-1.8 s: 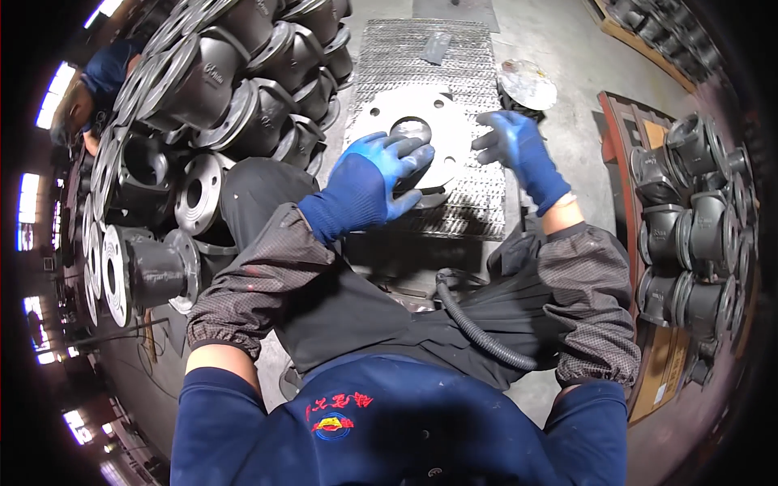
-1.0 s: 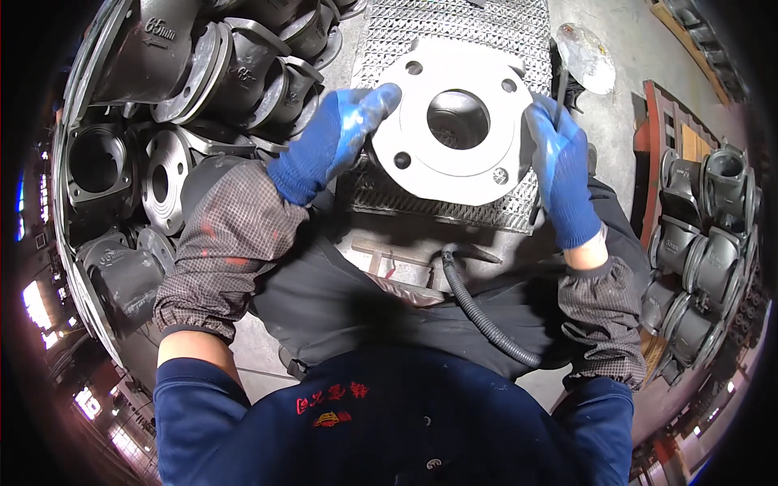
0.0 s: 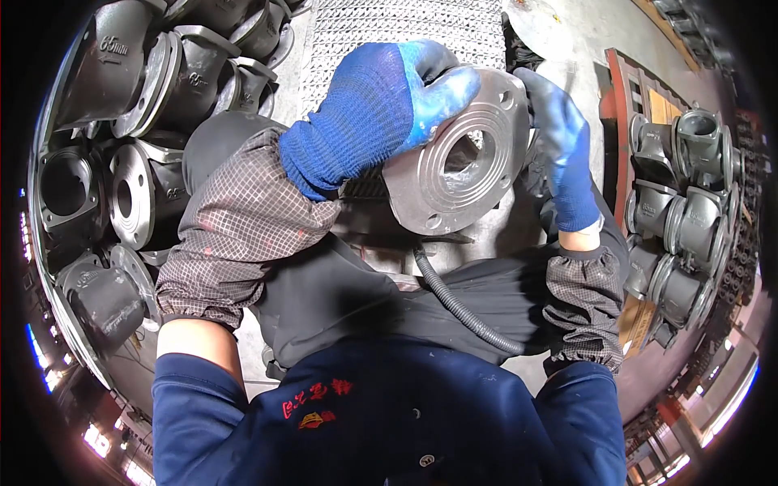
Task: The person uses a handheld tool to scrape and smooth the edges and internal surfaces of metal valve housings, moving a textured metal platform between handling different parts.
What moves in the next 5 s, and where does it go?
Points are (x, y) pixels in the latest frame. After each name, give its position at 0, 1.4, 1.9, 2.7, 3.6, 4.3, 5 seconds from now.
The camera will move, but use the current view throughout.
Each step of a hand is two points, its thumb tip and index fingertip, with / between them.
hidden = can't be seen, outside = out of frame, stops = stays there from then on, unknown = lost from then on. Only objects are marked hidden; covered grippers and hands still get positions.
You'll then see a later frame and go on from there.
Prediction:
grey flanged metal valve housing: (462, 148) (406, 132) (387, 107) (378, 122) (369, 108) (369, 85) (363, 95)
thin metal scraper: hidden (518, 111) (542, 116) (502, 98) (480, 120) (481, 100) (474, 86)
left hand: (467, 87)/(449, 76) (336, 82)/(331, 49) (332, 118)/(299, 68) (293, 112)/(304, 89) (304, 84)/(305, 56) (276, 45)/(313, 47) (275, 57)/(304, 53)
right hand: (534, 84)/(523, 69) (491, 59)/(467, 71) (546, 60)/(517, 57) (456, 127)/(450, 100) (470, 83)/(459, 94) (469, 78)/(454, 82) (465, 61)/(440, 73)

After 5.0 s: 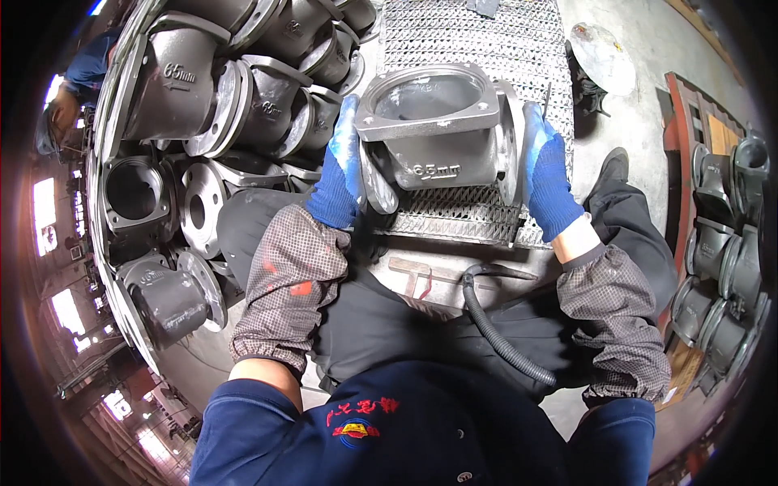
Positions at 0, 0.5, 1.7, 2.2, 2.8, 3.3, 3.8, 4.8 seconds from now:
grey flanged metal valve housing: (435, 136) (437, 152) (412, 171) (401, 183) (407, 174) (417, 177) (420, 175) (447, 127)
thin metal scraper: (542, 128) (613, 195) (632, 196) (504, 222) (586, 197) hidden hidden (568, 103)
rotary grinder with flexible hose: (485, 270) (485, 270) (598, 230) (461, 199) (523, 183) (481, 101) (481, 92) (545, 143)
left hand: (348, 97)/(377, 92) (341, 92)/(354, 72) (475, 186)/(476, 163) (451, 128)/(483, 154) (472, 213)/(481, 182) (484, 244)/(488, 199) (484, 256)/(486, 203) (363, 94)/(391, 90)
right hand: (532, 102)/(509, 113) (621, 141)/(598, 145) (608, 197)/(606, 199) (454, 209)/(423, 219) (525, 193)/(499, 182) (507, 104)/(489, 92) (512, 94)/(491, 82) (535, 111)/(533, 109)

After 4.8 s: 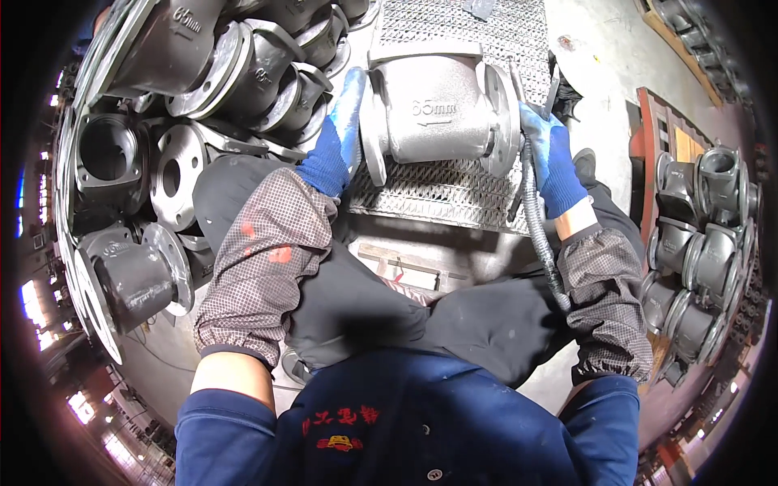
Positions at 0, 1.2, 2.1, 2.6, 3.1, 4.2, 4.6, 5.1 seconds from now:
thin metal scraper: (551, 100) (437, 173) (503, 249) (530, 286) (609, 155) (583, 162) (421, 195) (405, 181)
rotary grinder with flexible hose: (526, 134) (408, 177) (419, 211) (462, 190) (449, 196) (347, 182) (330, 205) (326, 202)
left hand: (361, 69)/(385, 71) (386, 56)/(419, 60) (425, 171)/(452, 190) (496, 165)/(490, 192) (472, 168)/(477, 194) (357, 147)/(387, 169) (337, 170)/(370, 189) (337, 179)/(365, 190)
right hand: (521, 103)/(516, 103) (408, 189)/(401, 176) (455, 241)/(445, 216) (541, 258)/(531, 235) (611, 141)/(607, 133) (580, 141)/(574, 118) (419, 210)/(422, 180) (406, 209)/(409, 174)

